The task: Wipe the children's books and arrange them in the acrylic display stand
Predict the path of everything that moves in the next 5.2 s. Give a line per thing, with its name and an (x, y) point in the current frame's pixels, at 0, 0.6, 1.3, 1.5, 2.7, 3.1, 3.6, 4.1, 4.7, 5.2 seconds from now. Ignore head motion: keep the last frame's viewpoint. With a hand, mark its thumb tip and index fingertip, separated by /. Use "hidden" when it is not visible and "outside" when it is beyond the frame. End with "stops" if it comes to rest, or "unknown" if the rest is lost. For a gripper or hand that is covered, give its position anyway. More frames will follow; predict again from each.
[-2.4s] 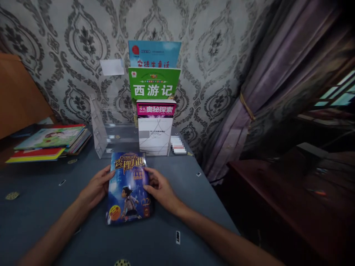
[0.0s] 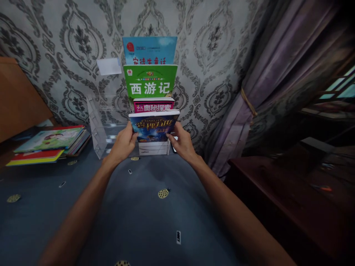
dark blue Charlie IX book: (154, 128) (156, 136) stops
left hand: (137, 134)/(138, 130) (142, 139)/(144, 137) (140, 140)/(139, 139) (140, 139)/(140, 138) (138, 138)/(139, 135) (140, 138)/(139, 134) (137, 137)/(139, 131) (139, 139)/(139, 135) stops
right hand: (167, 134)/(165, 121) (169, 142)/(168, 136) (167, 137)/(165, 134) (168, 134)/(167, 132) (168, 133)/(166, 129) (168, 134)/(166, 132) stops

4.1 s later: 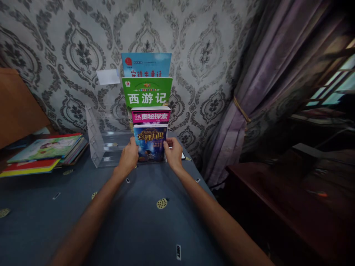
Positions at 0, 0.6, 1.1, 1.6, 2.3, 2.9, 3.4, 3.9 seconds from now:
left hand: (136, 146)/(137, 142) (137, 147)/(138, 142) (137, 148)/(138, 141) (137, 146)/(136, 136) (137, 146)/(134, 136) (136, 144)/(131, 133) (96, 127)/(98, 121) (77, 140)/(77, 137)
right hand: (165, 142)/(165, 142) (165, 142)/(164, 141) (165, 142)/(164, 141) (165, 141)/(166, 140) (162, 142)/(160, 147) (160, 143)/(156, 146) (155, 146)/(153, 149) (151, 149)/(151, 151)

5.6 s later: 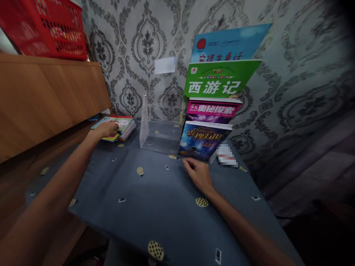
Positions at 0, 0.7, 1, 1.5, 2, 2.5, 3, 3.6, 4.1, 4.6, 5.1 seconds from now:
light green book with girl on cover: (112, 124) (114, 123) (112, 125) (112, 130) (112, 136) (111, 157) (131, 173) (169, 204) stops
left hand: (116, 132)/(118, 130) (118, 132)/(127, 125) (120, 131)/(127, 126) (111, 139)/(118, 131) (107, 146)/(111, 134) (100, 168)/(112, 157) (115, 184)/(133, 175) (142, 192)/(169, 196) (155, 194)/(167, 192) (175, 184)/(184, 181) (186, 223)/(199, 226)
right hand: (184, 160)/(180, 162) (181, 165)/(176, 166) (180, 165)/(176, 167) (181, 166)/(176, 167) (180, 166)/(175, 168) (179, 166)/(175, 167) (179, 167)/(175, 168) (176, 168)/(173, 172) (163, 185)/(161, 172) (194, 176)/(184, 166) (191, 180)/(184, 168)

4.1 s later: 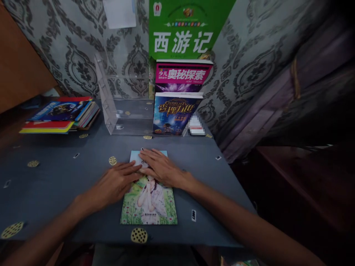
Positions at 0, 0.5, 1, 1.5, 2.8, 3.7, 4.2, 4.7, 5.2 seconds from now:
light green book with girl on cover: (149, 186) (149, 186) (149, 185) (149, 185) (147, 185) (140, 168) (140, 169) (136, 175) (136, 176)
left hand: (132, 181)/(144, 176) (151, 165)/(161, 159) (165, 200)/(177, 198) (151, 178)/(161, 175) (138, 154)/(142, 147) (135, 147)/(137, 142) (149, 152)/(150, 143) (149, 160)/(151, 151) (161, 165)/(153, 158)
right hand: (139, 170)/(136, 156) (169, 153)/(159, 145) (166, 157)/(159, 147) (165, 159)/(158, 150) (163, 228)/(149, 235) (162, 203)/(150, 209) (168, 146)/(160, 138) (166, 147)/(161, 145) (167, 143)/(164, 142)

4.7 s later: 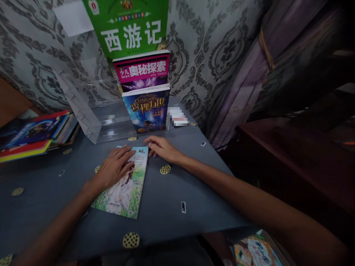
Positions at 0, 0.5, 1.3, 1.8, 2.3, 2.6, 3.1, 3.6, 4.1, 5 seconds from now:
light green book with girl on cover: (124, 180) (123, 181) (122, 181) (124, 179) (126, 170) (127, 166) (127, 165) (127, 170) (127, 171) (135, 152)
left hand: (133, 162)/(136, 152) (145, 164)/(137, 160) (139, 157)/(136, 163) (140, 184)/(141, 166) (135, 203)/(139, 185) (142, 194)/(141, 186) (140, 192)/(144, 185) (139, 193)/(142, 187) (118, 181)/(118, 170) (103, 176)/(120, 159)
right hand: (149, 145)/(143, 144) (148, 142)/(145, 141) (145, 147)/(141, 144) (141, 154)/(141, 149) (145, 142)/(144, 140) (148, 152)/(146, 145) (150, 160)/(143, 157) (143, 177)/(136, 173) (135, 227)/(131, 182) (161, 131)/(133, 144)

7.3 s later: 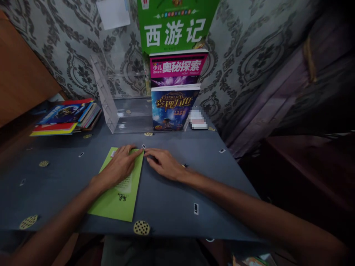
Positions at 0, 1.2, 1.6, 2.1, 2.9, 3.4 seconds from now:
light green book with girl on cover: (119, 181) (115, 181) (116, 180) (116, 181) (121, 162) (120, 164)
left hand: (133, 158)/(144, 150) (122, 218)/(132, 209) (122, 215)/(132, 204) (119, 215)/(129, 206) (103, 190)/(120, 183) (145, 169)/(142, 165)
right hand: (148, 159)/(140, 158) (149, 160)/(139, 158) (149, 163)/(138, 161) (143, 181)/(133, 181) (150, 164)/(143, 163) (155, 155)/(149, 154)

